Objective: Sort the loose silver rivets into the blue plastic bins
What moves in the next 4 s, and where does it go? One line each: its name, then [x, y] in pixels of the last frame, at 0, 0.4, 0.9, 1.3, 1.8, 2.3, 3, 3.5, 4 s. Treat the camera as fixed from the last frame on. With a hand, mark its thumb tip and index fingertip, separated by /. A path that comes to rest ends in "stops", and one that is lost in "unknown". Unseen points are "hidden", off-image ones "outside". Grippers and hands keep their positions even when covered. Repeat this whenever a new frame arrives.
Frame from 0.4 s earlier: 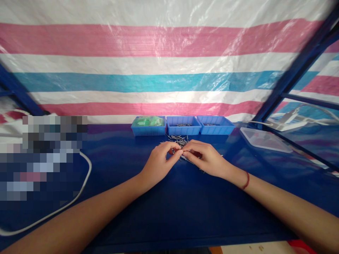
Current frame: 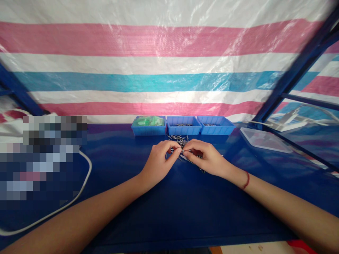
silver rivet: [183, 150] [183, 148] [213, 120] hidden hidden hidden hidden hidden hidden
silver rivet: hidden hidden hidden hidden [182, 151] [183, 146] [183, 148] [185, 148] [212, 123]
left hand: [179, 151]/[179, 151] [178, 151]/[179, 152] [177, 153]/[180, 148] [179, 159]/[182, 157] [180, 153]/[180, 154] [179, 152]/[179, 149] [177, 148]/[178, 148] [179, 150]/[179, 151] [177, 157]/[173, 151]
right hand: [185, 153]/[184, 156] [188, 151]/[186, 150] [215, 120]/[215, 124] [210, 125]/[209, 123] [187, 154]/[184, 153] [187, 146]/[186, 149] [185, 151]/[184, 153] [189, 148]/[188, 150] [213, 121]/[213, 128]

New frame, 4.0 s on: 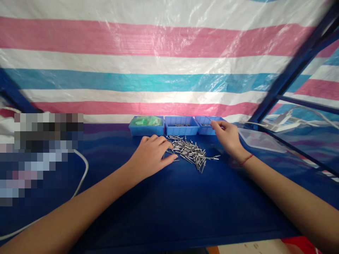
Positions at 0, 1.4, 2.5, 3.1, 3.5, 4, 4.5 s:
left hand: [176, 157]/[172, 151] [181, 154]/[183, 152] [176, 160]/[174, 157] [177, 152]/[177, 152] [180, 154]/[181, 150] stops
right hand: [212, 121]/[211, 128] [185, 151]/[185, 153] [211, 123]/[212, 127] [187, 149]/[186, 148] [183, 156]/[181, 158] [182, 158]/[181, 159] [187, 151]/[186, 151]

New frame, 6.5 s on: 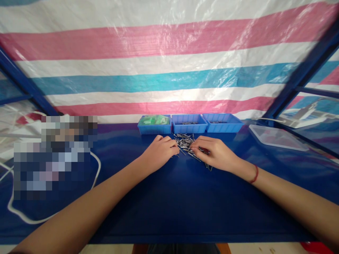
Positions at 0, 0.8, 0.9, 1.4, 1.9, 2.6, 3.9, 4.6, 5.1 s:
silver rivet: hidden [187, 150] [188, 150] [188, 149] [188, 145] [223, 115] hidden hidden hidden
silver rivet: hidden hidden hidden hidden hidden hidden [188, 148] [193, 141] [223, 121]
left hand: [177, 154]/[176, 154] [185, 150]/[185, 152] [186, 149]/[188, 152] [187, 148]/[187, 148] [185, 145]/[185, 146] [164, 141]/[166, 145] [187, 146]/[187, 146] [185, 146]/[186, 140] [190, 171]/[191, 170]
right hand: [194, 150]/[192, 153] [190, 155]/[186, 152] [189, 156]/[186, 154] [189, 154]/[189, 157] [191, 148]/[191, 150] [223, 117]/[223, 118] [187, 153]/[186, 156] [198, 143]/[198, 148] [223, 118]/[225, 120]

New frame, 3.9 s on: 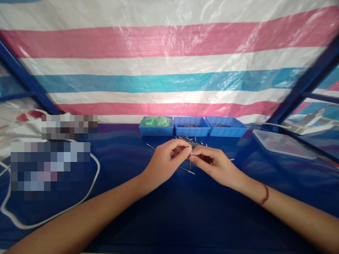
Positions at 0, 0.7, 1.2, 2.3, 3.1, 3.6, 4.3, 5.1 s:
silver rivet: [191, 153] [196, 146] [227, 125] hidden hidden hidden hidden hidden
silver rivet: [187, 171] [187, 171] hidden [188, 150] [188, 151] [209, 125] hidden hidden
silver rivet: hidden hidden hidden hidden hidden hidden [189, 161] [192, 152]
left hand: [190, 151]/[190, 150] [188, 151]/[189, 144] [193, 177]/[193, 176] [186, 155]/[187, 156] [190, 155]/[188, 152] [189, 156]/[189, 148] [186, 160]/[183, 162] [190, 152]/[191, 151]
right hand: [190, 158]/[188, 161] [203, 148]/[202, 153] [227, 122]/[228, 124] [194, 151]/[194, 152] [196, 153]/[194, 151] [212, 129]/[212, 133] [205, 140]/[203, 144] [194, 154]/[189, 157]

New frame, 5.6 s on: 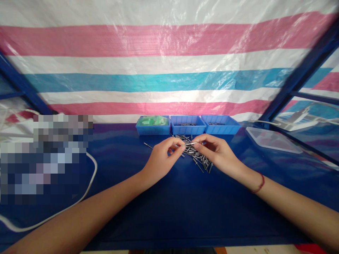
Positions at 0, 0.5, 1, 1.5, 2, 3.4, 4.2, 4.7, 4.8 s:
silver rivet: [190, 144] [206, 122] hidden hidden hidden hidden hidden hidden hidden
silver rivet: hidden hidden [148, 172] [148, 172] [148, 172] [148, 172] [187, 149] stops
left hand: [183, 148]/[184, 148] [190, 155]/[190, 143] [198, 170]/[199, 170] [188, 151]/[189, 156] [187, 149]/[188, 150] [154, 156]/[149, 155] [188, 149]/[188, 154] [188, 149]/[188, 148] [187, 149]/[187, 148]
right hand: [193, 144]/[192, 145] [212, 126]/[212, 130] [212, 125]/[210, 123] [192, 157]/[187, 154] [189, 156]/[187, 157] [220, 119]/[223, 116] [186, 156]/[184, 156] [186, 156]/[185, 160] [186, 155]/[186, 160]

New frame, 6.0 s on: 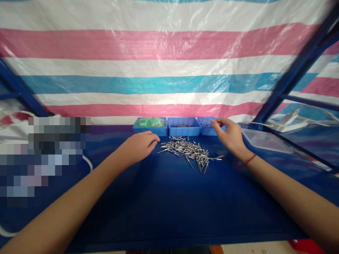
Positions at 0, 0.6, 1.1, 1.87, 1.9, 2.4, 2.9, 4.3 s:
silver rivet: hidden [149, 148] [182, 150] [184, 149] [184, 149] [182, 147] [208, 124] hidden
left hand: [156, 142]/[160, 143] [149, 147]/[146, 151] [182, 147]/[181, 150] [184, 152]/[184, 151] [184, 152]/[184, 151] [181, 147]/[180, 148] [183, 154]/[187, 149] [181, 148]/[181, 153]
right hand: [213, 123]/[212, 125] [203, 131]/[202, 130] [182, 155]/[179, 157] [181, 157]/[181, 161] [181, 157]/[182, 161] [185, 149]/[186, 151] [210, 124]/[209, 126] [183, 157]/[183, 158]

